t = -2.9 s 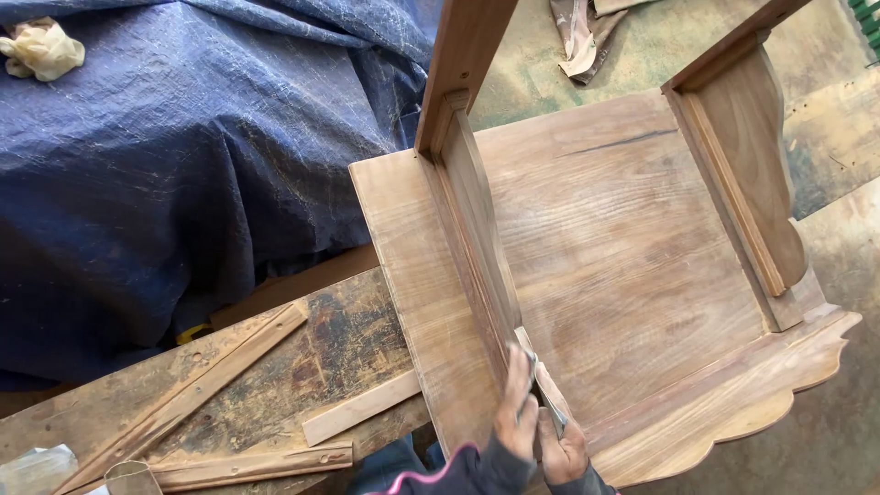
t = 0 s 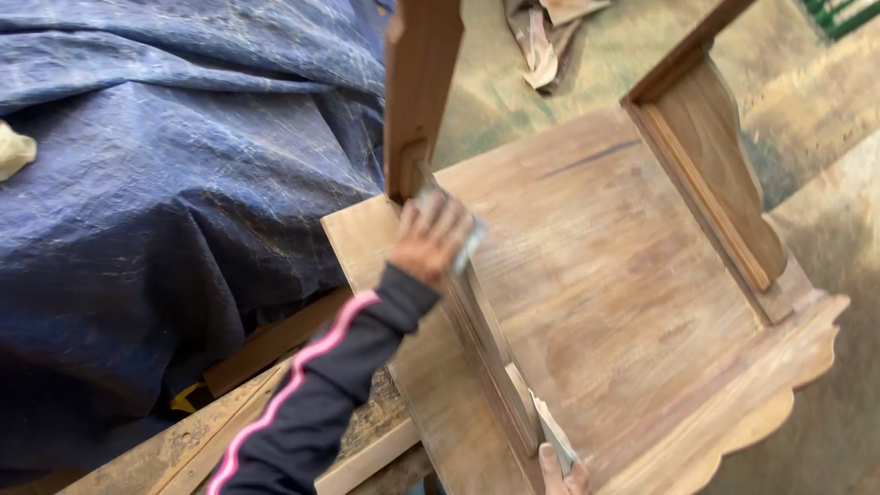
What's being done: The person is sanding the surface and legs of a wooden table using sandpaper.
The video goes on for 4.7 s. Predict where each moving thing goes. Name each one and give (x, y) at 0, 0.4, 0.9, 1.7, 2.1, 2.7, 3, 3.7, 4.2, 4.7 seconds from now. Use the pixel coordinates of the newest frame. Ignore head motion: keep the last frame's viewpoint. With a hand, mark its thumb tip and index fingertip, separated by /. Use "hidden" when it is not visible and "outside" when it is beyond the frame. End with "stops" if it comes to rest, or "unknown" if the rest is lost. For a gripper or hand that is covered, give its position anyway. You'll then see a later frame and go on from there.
blue-and-white folded sandpaper: (455, 231) (558, 423) (528, 417) (378, 294) (373, 284) (368, 281) (362, 277) (368, 278) (454, 375) (466, 398)
beige-gray sandpaper sheet: (555, 435) (624, 455) (648, 484) (493, 492) (418, 347) (424, 343) (483, 430) (486, 395) outside (610, 457)
left hand: (457, 257)/(471, 224) (528, 442)/(563, 407) (505, 433)/(543, 407) (380, 313)/(385, 282) (380, 302)/(384, 274) (372, 303)/(379, 274) (374, 295)/(375, 268) (379, 295)/(380, 269) (458, 399)/(468, 365) (478, 416)/(484, 386)
right hand: (550, 477)/(549, 444) (627, 469)/(623, 447) (651, 492)/(657, 458) outside/(492, 477) (427, 379)/(406, 337) (423, 377)/(421, 332) (479, 454)/(480, 404) (474, 412)/(486, 374) outside/(627, 484) (594, 459)/(598, 440)

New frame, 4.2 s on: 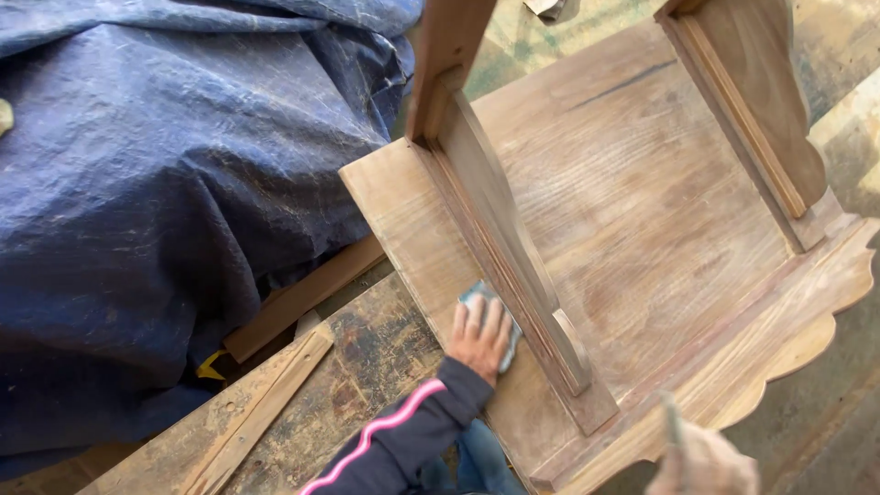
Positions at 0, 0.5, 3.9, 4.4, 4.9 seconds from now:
blue-and-white folded sandpaper: (491, 323) (506, 344) (473, 276) (461, 282) (453, 312)
beige-gray sandpaper sheet: (674, 429) (655, 389) hidden (654, 385) (651, 380)
left hand: (496, 346)/(506, 313) (518, 360)/(525, 332) (498, 311)/(497, 282) (474, 316)/(485, 285) (464, 338)/(475, 312)
right hand: (667, 429)/(676, 412) (638, 392)/(643, 375) unknown

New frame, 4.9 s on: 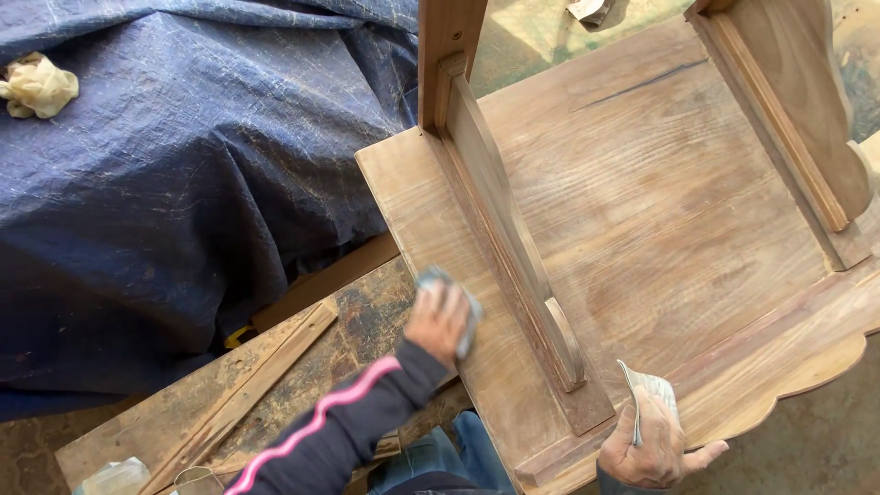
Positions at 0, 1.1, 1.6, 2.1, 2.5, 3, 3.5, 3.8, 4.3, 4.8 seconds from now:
blue-and-white folded sandpaper: (451, 309) (488, 387) (488, 377) (518, 399) (500, 350) (502, 357) (481, 325) (510, 374) (537, 422) (497, 419)
left hand: (461, 337)/(472, 312) (473, 390)/(497, 380) (475, 399)/(500, 379) (510, 412)/(531, 392) (505, 363)/(514, 345) (499, 368)/(506, 351) (488, 340)/(507, 330) (509, 378)/(529, 366) (537, 437)/(559, 423) (496, 440)/(526, 431)

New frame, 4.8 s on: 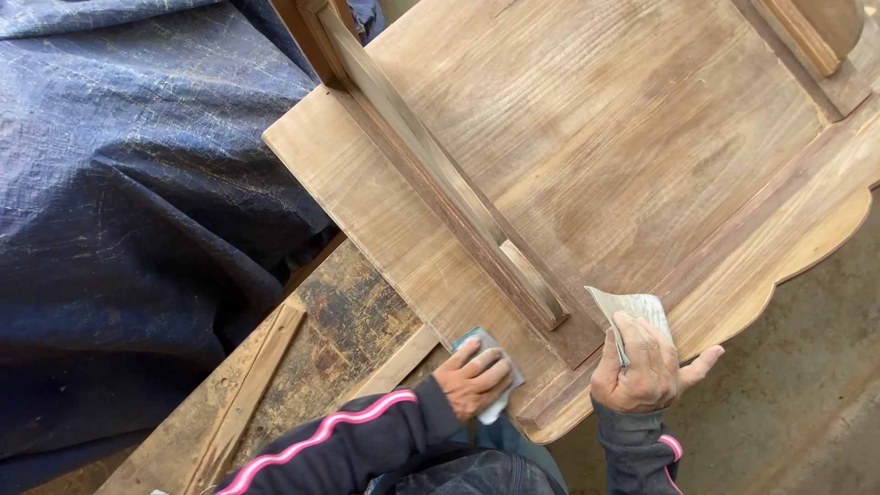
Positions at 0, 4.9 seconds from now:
blue-and-white folded sandpaper: (488, 373) (355, 207)
left hand: (492, 394)/(519, 378) (381, 224)/(374, 196)

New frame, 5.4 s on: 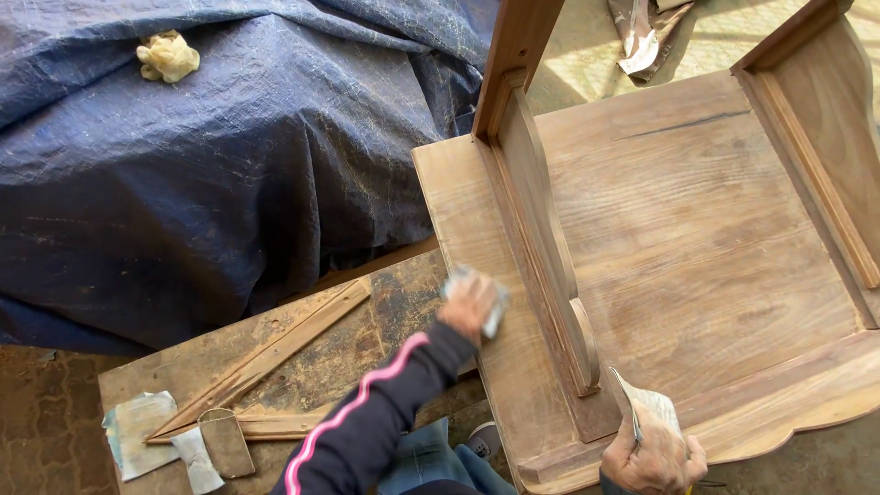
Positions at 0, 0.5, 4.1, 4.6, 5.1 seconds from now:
blue-and-white folded sandpaper: (476, 298) (487, 322) (469, 286) (456, 263) (474, 304)
left hand: (487, 320)/(505, 299) (493, 338)/(513, 324) (477, 276)/(471, 259) (470, 277)/(469, 250) (486, 325)/(486, 301)

